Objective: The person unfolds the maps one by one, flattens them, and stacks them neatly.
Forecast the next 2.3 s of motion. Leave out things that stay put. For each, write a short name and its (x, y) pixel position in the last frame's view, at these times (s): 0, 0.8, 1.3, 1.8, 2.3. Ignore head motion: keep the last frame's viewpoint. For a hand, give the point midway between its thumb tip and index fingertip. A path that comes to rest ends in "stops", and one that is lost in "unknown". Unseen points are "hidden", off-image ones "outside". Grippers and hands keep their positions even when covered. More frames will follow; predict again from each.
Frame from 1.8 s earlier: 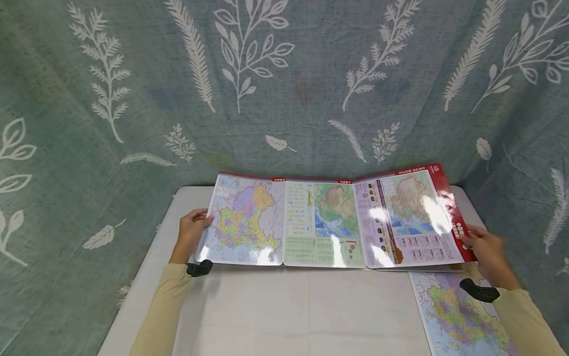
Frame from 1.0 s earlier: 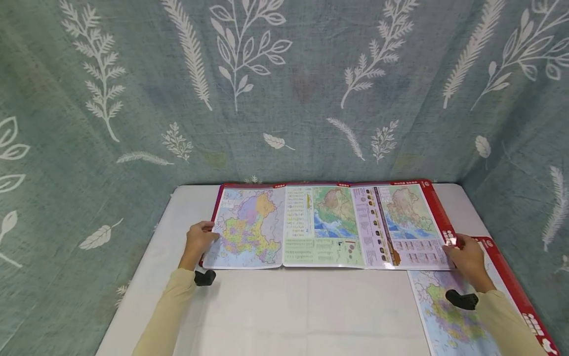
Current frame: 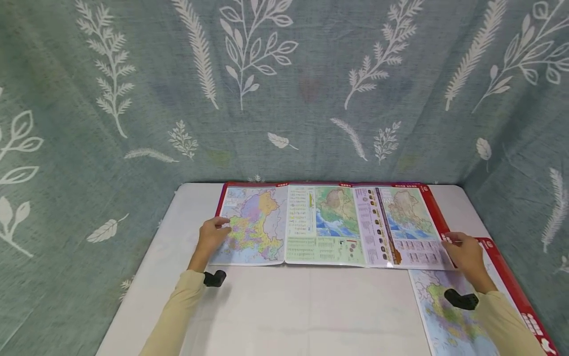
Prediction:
left hand: (219, 224) (252, 222) (286, 228) (308, 237) (324, 244)
right hand: (433, 238) (449, 247) (468, 255) (489, 262) (510, 274)

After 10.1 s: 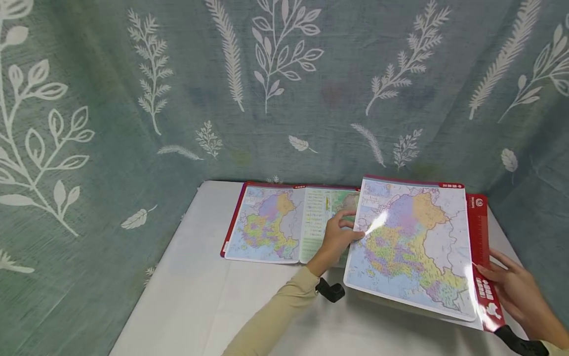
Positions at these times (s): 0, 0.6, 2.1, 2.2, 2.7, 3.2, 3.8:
tri-fold laminated map with red border: (420, 249) (402, 244) (382, 239) (380, 239) (372, 239) (366, 239) (360, 238)
left hand: (350, 222) (331, 218) (299, 213) (297, 213) (291, 213) (288, 216) (284, 218)
right hand: (469, 249) (455, 244) stops

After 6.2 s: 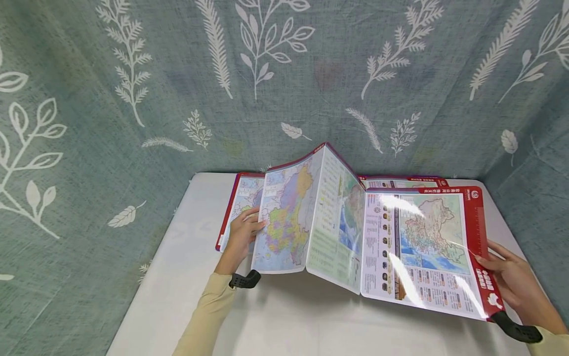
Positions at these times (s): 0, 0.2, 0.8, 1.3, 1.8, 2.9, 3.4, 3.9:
tri-fold laminated map with red border: (342, 225) (342, 226) (342, 224) (344, 224) (346, 218) (347, 204) (346, 212) (343, 218)
left hand: (253, 214) (250, 215) (235, 213) (224, 210) (214, 203) (217, 186) (224, 191) (225, 202)

